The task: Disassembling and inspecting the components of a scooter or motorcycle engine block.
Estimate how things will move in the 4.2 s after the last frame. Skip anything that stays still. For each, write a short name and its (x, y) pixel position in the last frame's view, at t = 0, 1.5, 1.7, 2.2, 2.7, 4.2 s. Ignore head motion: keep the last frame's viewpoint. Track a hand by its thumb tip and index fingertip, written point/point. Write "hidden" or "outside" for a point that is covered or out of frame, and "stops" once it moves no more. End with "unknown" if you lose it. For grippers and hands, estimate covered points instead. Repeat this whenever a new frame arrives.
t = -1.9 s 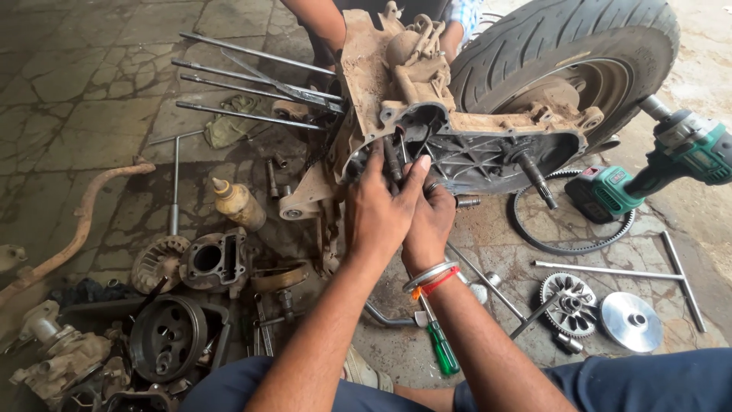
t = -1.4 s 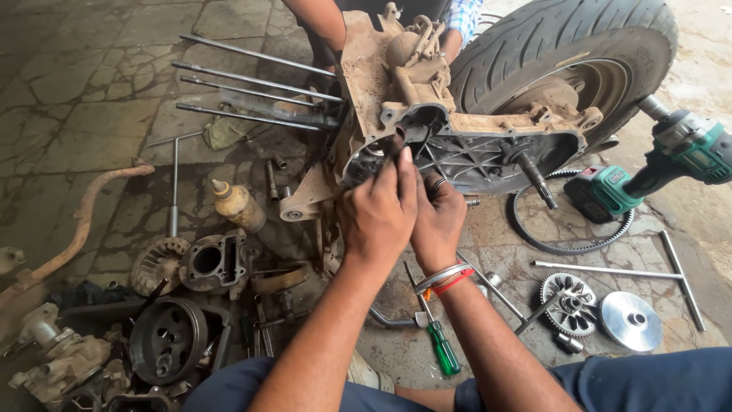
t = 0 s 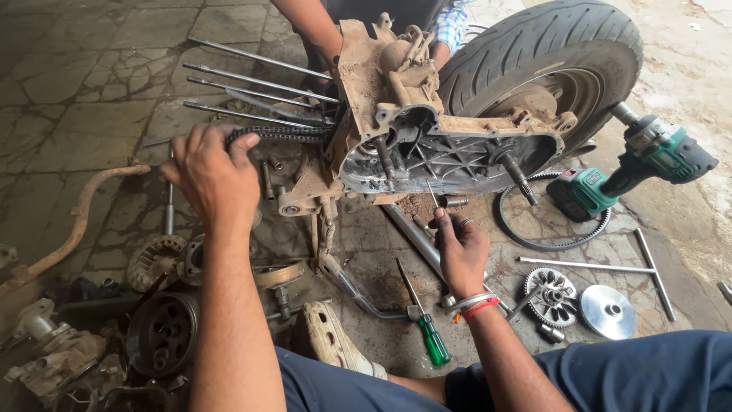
scooter engine block with rear wheel: (421, 124) (421, 124) (421, 124) (411, 119) (415, 118) (410, 113)
long green-handled screwdriver: (437, 206) hidden (481, 338) (463, 341) stops
left hand: (251, 136)/(237, 137) (267, 189)/(259, 173) (277, 194)/(272, 187) (331, 252)/(325, 259) (349, 241)/(328, 243) (334, 244)/(315, 234)
right hand: (439, 211)/(433, 226) (465, 311)/(467, 302) (467, 313)/(476, 305) (505, 246)/(508, 251) (581, 212)/(574, 215) (529, 171)/(561, 166)

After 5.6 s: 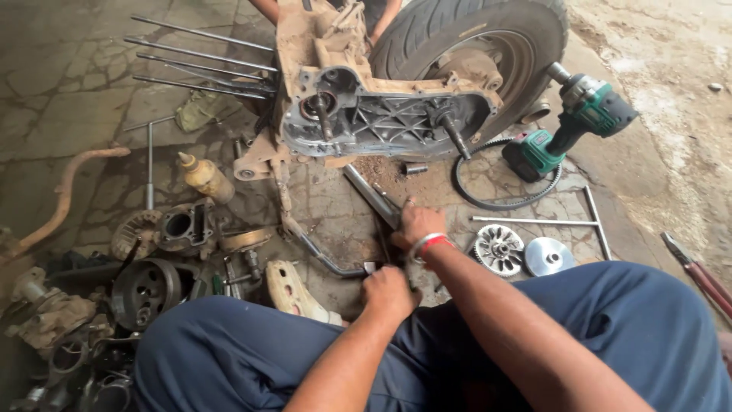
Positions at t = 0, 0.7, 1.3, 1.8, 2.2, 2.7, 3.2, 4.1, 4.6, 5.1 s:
scooter engine block with rear wheel: (355, 89) (355, 89) (355, 89) (355, 89) (355, 89) (355, 89) (355, 89) (404, 90) (409, 101) (383, 118)
long green-handled screwdriver: (409, 280) (377, 217) (450, 233) (457, 239) (490, 224) (570, 213) (564, 210) stops
green-handled screwdriver: (384, 252) (367, 236) (432, 245) (438, 253) (468, 242) (532, 242) (606, 242) stops
steel tube wrench with thin T-wrench: (377, 201) (404, 200) (579, 189) (636, 193) (624, 209) (632, 222) (629, 215) (637, 226) stops
left hand: (417, 294)/(392, 282) (376, 253)/(361, 251) (433, 262)/(411, 257) (446, 267)/(423, 260) (483, 250)/(456, 245) (571, 228)/(549, 214) (585, 231)/(573, 216) (321, 196)/(325, 186) (353, 209)/(340, 202) (349, 243)/(325, 232)
right hand: (396, 235)/(412, 199) (436, 217)/(445, 215) (613, 235)/(617, 243) (620, 244)/(626, 246) (618, 251)/(628, 251) (601, 263)/(625, 257) (601, 237)/(626, 241) (472, 131)/(454, 134) (451, 164)/(467, 161) (442, 170)/(457, 168)

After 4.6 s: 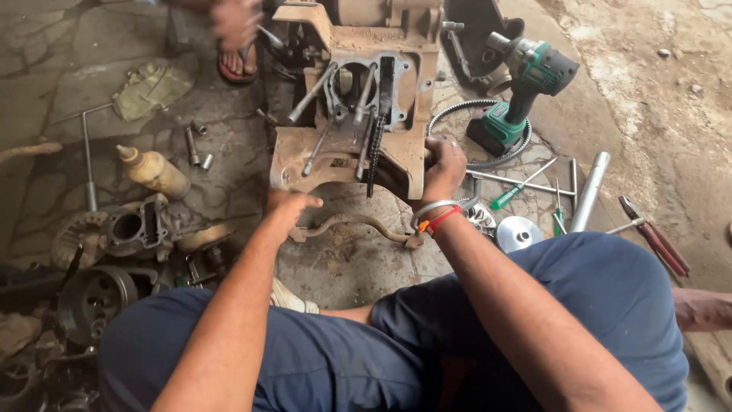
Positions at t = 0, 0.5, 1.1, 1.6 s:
scooter engine block with rear wheel: (364, 86) (338, 105) (317, 103) (340, 100)
left hand: (317, 203)/(304, 197) (316, 239)/(290, 229) (354, 234)/(331, 240) (366, 228)/(363, 226)
right hand: (412, 150)/(428, 146) (403, 156)/(418, 153) (406, 121)/(403, 119) (469, 129)/(457, 119)

